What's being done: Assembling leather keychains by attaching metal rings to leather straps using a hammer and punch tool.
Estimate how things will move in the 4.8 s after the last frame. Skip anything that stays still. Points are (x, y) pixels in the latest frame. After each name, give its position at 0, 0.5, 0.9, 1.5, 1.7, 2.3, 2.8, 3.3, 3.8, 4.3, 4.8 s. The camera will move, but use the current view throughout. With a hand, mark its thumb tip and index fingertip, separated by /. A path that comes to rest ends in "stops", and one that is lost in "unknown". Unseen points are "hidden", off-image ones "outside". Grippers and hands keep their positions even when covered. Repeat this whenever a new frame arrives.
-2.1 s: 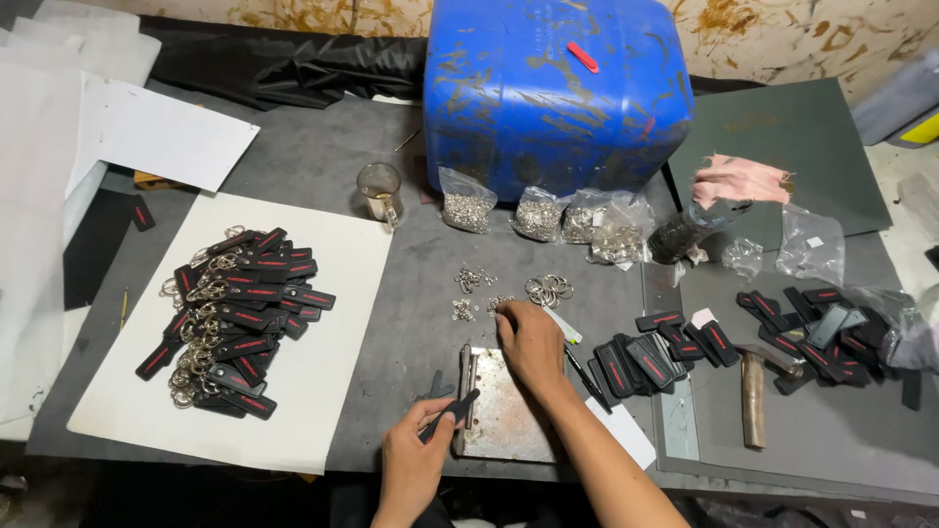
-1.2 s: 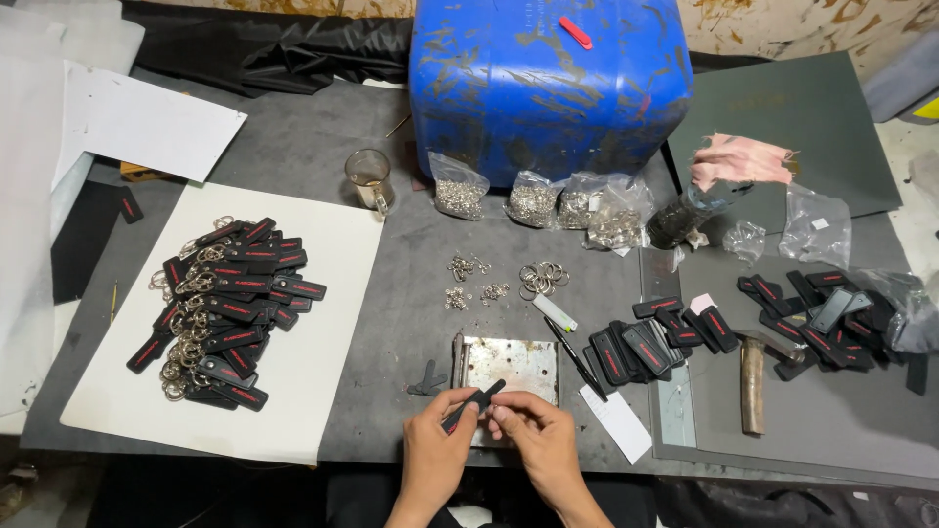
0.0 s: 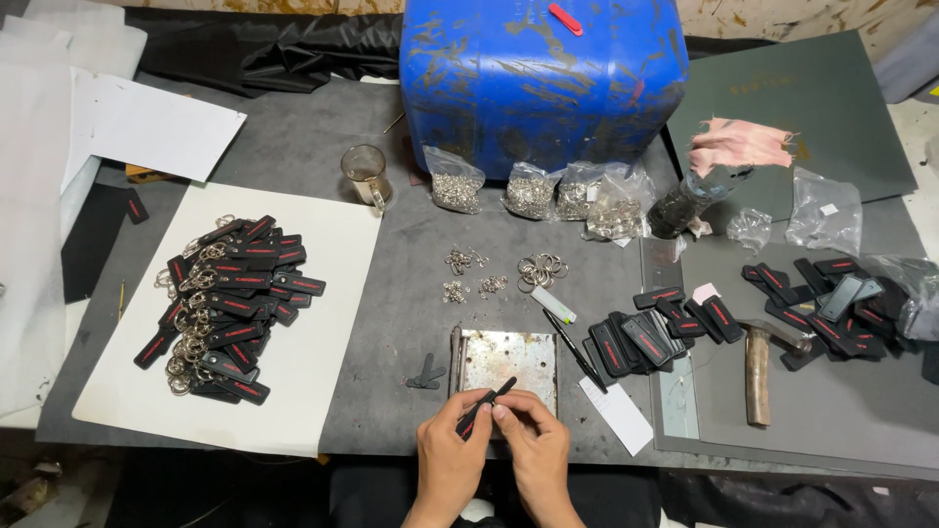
black leather keychain tag with red lettering: (478, 411) (482, 415) (488, 413) (502, 405) (489, 413) (489, 431) (496, 428) (495, 424) (477, 415) (441, 394) (434, 382)
left hand: (486, 407)/(488, 396) (484, 416)/(486, 402) (483, 419)/(493, 405) (502, 416)/(506, 393) (495, 409)/(505, 405) (502, 427)/(502, 427) (507, 426)/(502, 425) (502, 424)/(500, 417) (484, 412)/(487, 409) (442, 394)/(457, 390) (433, 382)/(441, 385)
right hand: (497, 409)/(494, 405) (494, 412)/(509, 396) (494, 413)/(512, 400) (520, 394)/(514, 382) (517, 406)/(511, 401) (514, 427)/(511, 425) (523, 423)/(520, 425) (515, 424)/(514, 404) (498, 414)/(508, 377) (517, 333)/(513, 328) (543, 295)/(535, 292)

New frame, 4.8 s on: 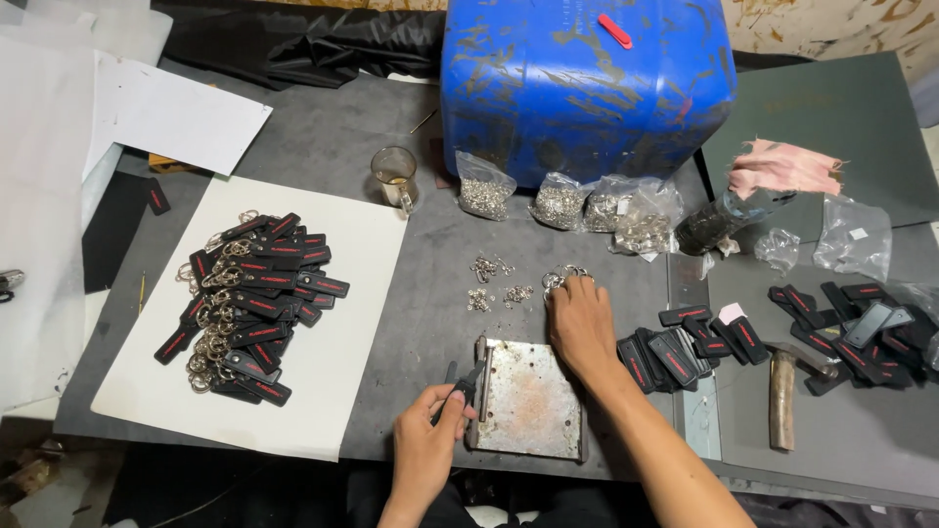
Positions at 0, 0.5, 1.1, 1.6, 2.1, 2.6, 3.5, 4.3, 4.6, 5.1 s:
black leather keychain tag with red lettering: (459, 393) (454, 386) (439, 392) (461, 399) (496, 419) (503, 428) (514, 437) (506, 450) (501, 454) (501, 457)
silver key ring: (558, 283) (468, 369) (450, 379) (474, 387) (509, 409) (514, 421) hidden hidden hidden hidden
small silver connector ring: hidden hidden (504, 266) (504, 348) (529, 389) (525, 413) hidden hidden hidden hidden
left hand: (459, 394)/(466, 396) (459, 387)/(468, 389) (443, 390)/(452, 396) (465, 396)/(474, 402) (498, 418)/(507, 421) (509, 428)/(519, 435) (516, 435)/(528, 415) (525, 443)/(529, 439) (521, 443)/(524, 441) (521, 446)/(524, 446)
right hand: (568, 307)/(560, 304) (476, 372)/(479, 349) (509, 267)/(513, 265) (512, 349)/(510, 337) (537, 386)/(532, 381) (538, 406)/(524, 406) (547, 419)/(541, 419) (540, 434)/(536, 447) (532, 435)/(527, 441) (531, 448)/(529, 448)

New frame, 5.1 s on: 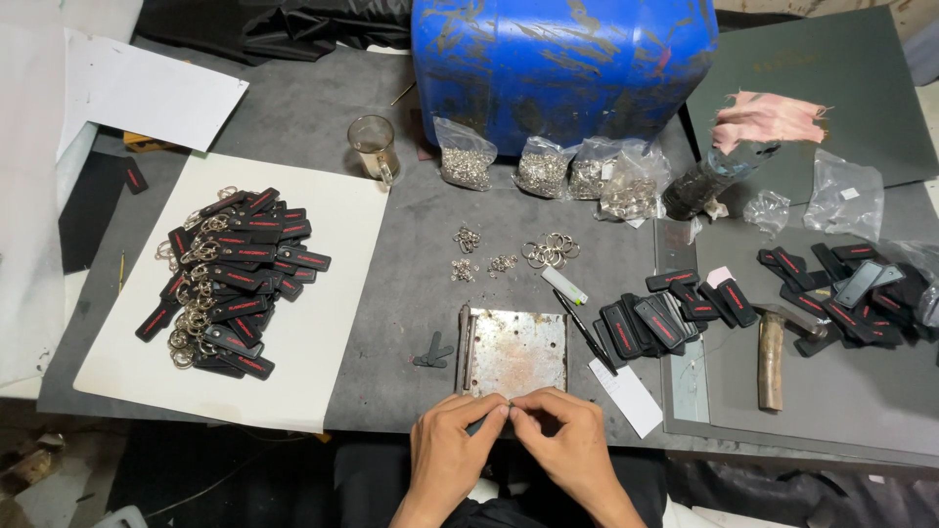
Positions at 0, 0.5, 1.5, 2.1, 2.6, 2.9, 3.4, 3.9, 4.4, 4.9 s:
silver key ring: hidden hidden hidden hidden hidden hidden hidden (510, 403) (525, 406) (539, 410)
left hand: (504, 409)/(507, 410) (502, 408)/(509, 407) (502, 418)/(506, 421) (495, 416)/(500, 416) (497, 420)/(502, 422) (498, 421)/(503, 426) (498, 413)/(508, 407) (493, 416)/(499, 443) (500, 423)/(510, 436) (510, 415)/(511, 433)

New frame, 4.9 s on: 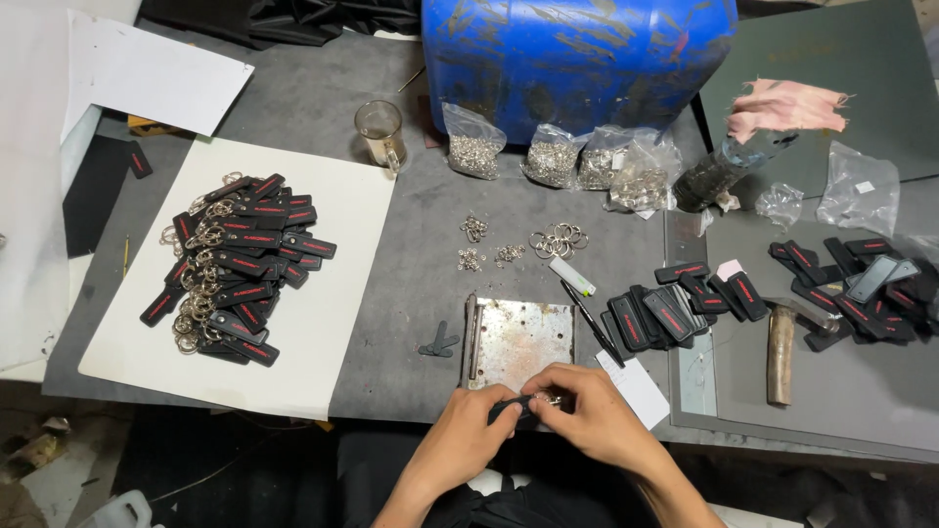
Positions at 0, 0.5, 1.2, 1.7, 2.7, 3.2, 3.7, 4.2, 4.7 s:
black leather keychain tag with red lettering: (506, 409) (511, 372) stops
silver key ring: (547, 399) hidden hidden (550, 365) hidden hidden hidden hidden (543, 354)
small silver rivet cap: hidden hidden hidden (486, 262) (530, 353) (533, 363) hidden hidden hidden
left hand: (518, 404)/(519, 421) (520, 368)/(495, 372) (521, 366)/(500, 369) stops
right hand: (532, 402)/(525, 399) (533, 366)/(529, 361) (535, 355)/(539, 347) (488, 265)/(487, 256) (536, 349)/(537, 351) (539, 364)/(537, 363) (533, 366)/(533, 368) (535, 359)/(538, 346) (532, 362)/(538, 346)

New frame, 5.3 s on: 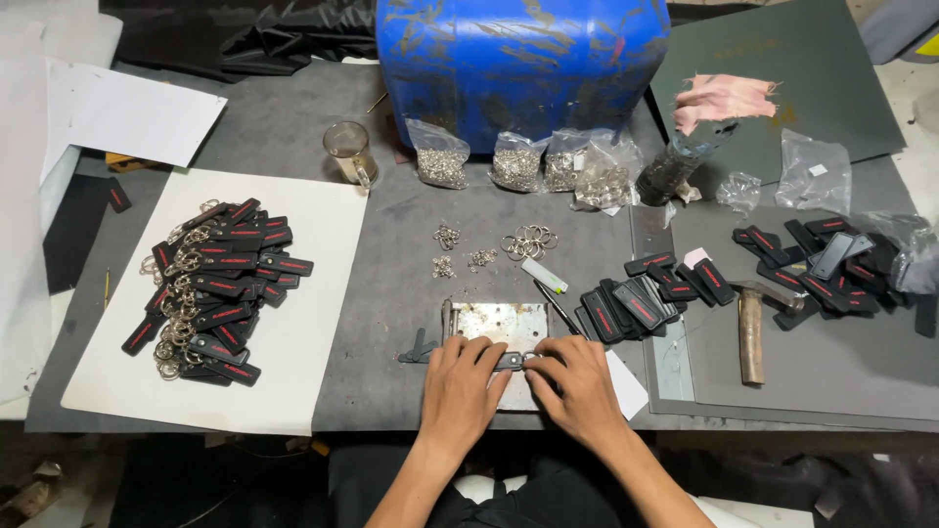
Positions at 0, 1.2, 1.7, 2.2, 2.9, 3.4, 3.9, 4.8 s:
hammer with wooden handle: (750, 327) (750, 327) (750, 327) (750, 327) (766, 329) (562, 362) (554, 423) (757, 321)
metal punch rod: (453, 321) (448, 309) (473, 323) (495, 337) (510, 337) (506, 334) (509, 340) (468, 323)
left hand: (506, 372)/(503, 347) (453, 314)/(447, 315) (477, 331)/(484, 324) (489, 339)/(499, 330) (487, 341)/(506, 337) (489, 342)/(512, 326) (496, 339)/(510, 326) (469, 333)/(462, 326)
right hand: (528, 372)/(528, 364) (512, 362)/(514, 347) (509, 356)/(509, 337) (508, 353)/(505, 333) (760, 339)/(779, 346) (564, 396)/(581, 397) (563, 452)/(581, 455) (648, 348)/(661, 334)

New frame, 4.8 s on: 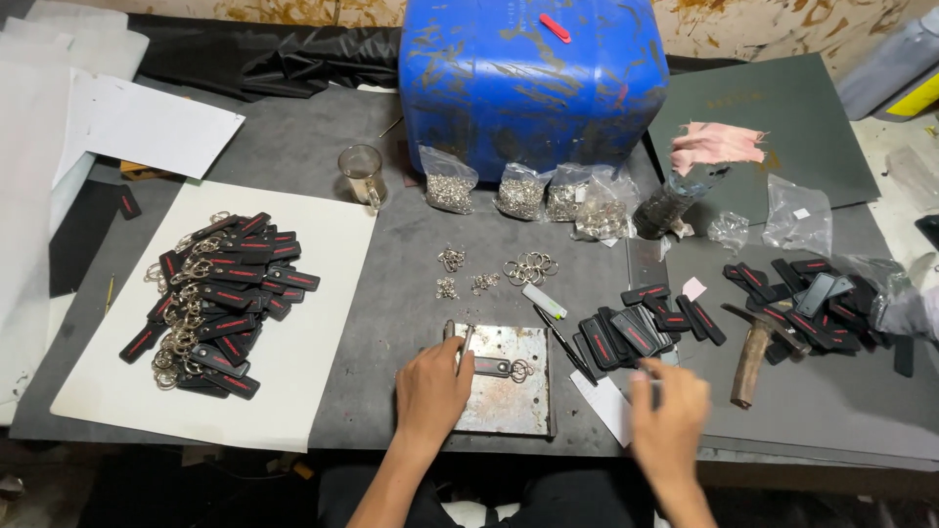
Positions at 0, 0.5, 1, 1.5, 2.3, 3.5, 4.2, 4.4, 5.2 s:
black leather keychain tag with red lettering: (486, 367) (508, 356) (503, 400) (495, 420) (479, 420) (361, 401) (215, 335) (228, 330) (228, 330)
metal punch rod: (465, 345) (452, 360) stops
silver key ring: (519, 370) (541, 359) (521, 391) (512, 414) (504, 400) (307, 399) hidden hidden hidden
small silver connector ring: (515, 370) (516, 380) (517, 391) (510, 410) (499, 406) (301, 399) hidden hidden hidden
small silver rivet cap: (500, 368) hidden hidden hidden hidden (320, 401) hidden hidden hidden
left hand: (467, 354)/(460, 348) (458, 360)/(453, 339) (503, 400)/(503, 409) (501, 412)/(513, 413) (484, 412)/(492, 417) (278, 393)/(293, 388) (184, 310)/(189, 299) (302, 343)/(310, 334) (546, 388)/(557, 379)
right hand: (640, 376)/(652, 363) (550, 360)/(547, 362) (531, 392)/(526, 389) (525, 403)/(511, 395) (514, 385)/(505, 400) (341, 397)/(338, 398) (330, 306)/(326, 299) (381, 370)/(376, 365) (613, 388)/(610, 380)

